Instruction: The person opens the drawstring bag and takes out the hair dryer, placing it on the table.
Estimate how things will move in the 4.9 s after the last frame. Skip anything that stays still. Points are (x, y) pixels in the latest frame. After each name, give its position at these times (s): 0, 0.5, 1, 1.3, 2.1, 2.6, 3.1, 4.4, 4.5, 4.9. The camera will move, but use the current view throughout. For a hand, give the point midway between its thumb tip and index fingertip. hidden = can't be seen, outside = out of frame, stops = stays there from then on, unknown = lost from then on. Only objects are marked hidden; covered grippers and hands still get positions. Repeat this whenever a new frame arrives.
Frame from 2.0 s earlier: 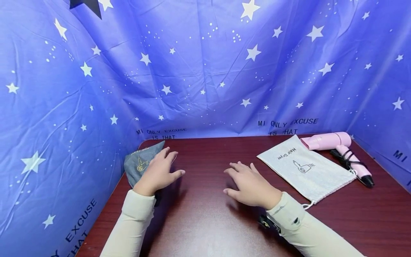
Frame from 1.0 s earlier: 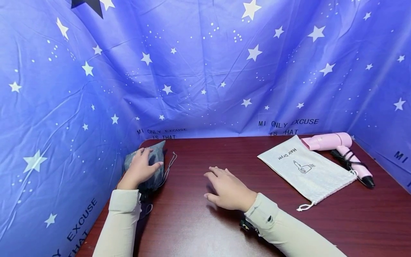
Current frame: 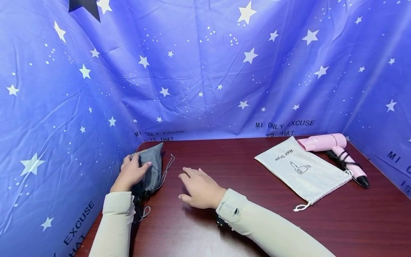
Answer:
gray drawstring bag: (149, 168) (149, 168) (148, 168) (150, 169) (152, 170) (154, 172) (158, 176) (169, 180) (171, 180) (175, 181)
left hand: (149, 158) (148, 160) (150, 163) (153, 164) (152, 158) (154, 159) (158, 162) (169, 167) (170, 167) (174, 168)
right hand: (184, 186) (174, 189) (174, 188) (173, 188) (166, 195) (171, 195) (176, 198) (191, 203) (193, 203) (198, 204)

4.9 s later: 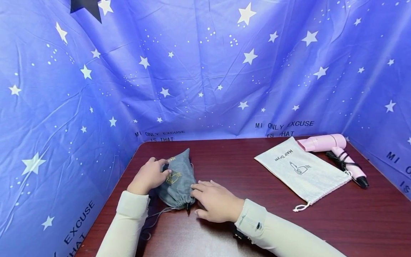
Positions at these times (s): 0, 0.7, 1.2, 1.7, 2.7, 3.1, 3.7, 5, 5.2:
gray drawstring bag: (175, 180) (183, 181) (189, 182) (194, 183) (205, 185) (209, 187) (210, 183) (209, 180) (209, 178)
left hand: (174, 168) (181, 169) (187, 171) (192, 173) (202, 176) (208, 179) (215, 199) (218, 211) (218, 207)
right hand: (198, 204) (207, 205) (213, 207) (218, 209) (230, 213) (234, 217) (239, 213) (236, 211) (236, 207)

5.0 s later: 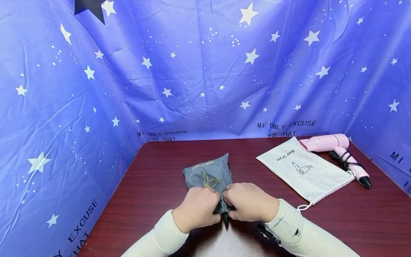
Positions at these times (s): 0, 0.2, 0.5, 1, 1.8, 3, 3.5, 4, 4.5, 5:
gray drawstring bag: (211, 180) (211, 178) (210, 173) (210, 169) (210, 168) stops
left hand: (220, 211) (220, 206) (218, 197) (216, 186) (214, 184) (211, 182) (210, 181) (208, 181) (207, 180) (205, 179)
right hand: (238, 211) (238, 206) (234, 197) (231, 185) (231, 182) (234, 179) (235, 177) (236, 176) (238, 175) (239, 174)

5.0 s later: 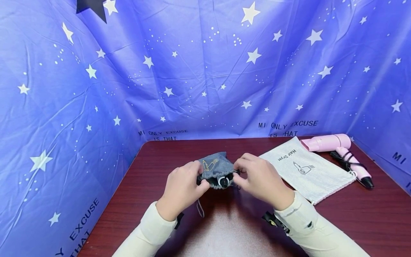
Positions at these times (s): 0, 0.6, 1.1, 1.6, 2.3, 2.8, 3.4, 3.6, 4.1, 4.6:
left hand: (206, 179) (204, 178) (203, 177) (203, 177) (202, 179) (201, 179) (201, 179) (200, 179) (199, 182) (202, 186)
right hand: (240, 174) (243, 172) (245, 171) (246, 170) stops

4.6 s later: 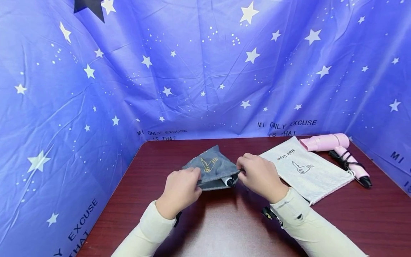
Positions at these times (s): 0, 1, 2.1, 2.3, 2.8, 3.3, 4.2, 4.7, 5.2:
gray drawstring bag: (211, 167) (211, 174) (213, 178) (214, 178) (211, 175) stops
white hair dryer with black cord: (228, 181) (228, 181) hidden hidden hidden hidden hidden hidden (240, 182)
left hand: (201, 186) (216, 202) (209, 160) (209, 158) (205, 156) (201, 161) unknown
right hand: (247, 172) (249, 183) (240, 194) (239, 195) (240, 190) (242, 188) (245, 184) (248, 184) (249, 186)

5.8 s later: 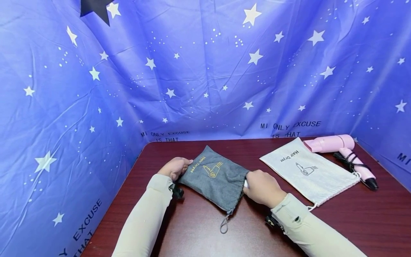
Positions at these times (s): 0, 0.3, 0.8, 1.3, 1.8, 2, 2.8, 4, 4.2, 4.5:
white hair dryer with black cord: (246, 183) (247, 184) (247, 185) (247, 185) (247, 186) (248, 187) (250, 187) (253, 188) stops
right hand: (255, 189) (255, 189) (255, 191) (255, 192) (256, 193) (257, 193) (259, 195) (263, 197) stops

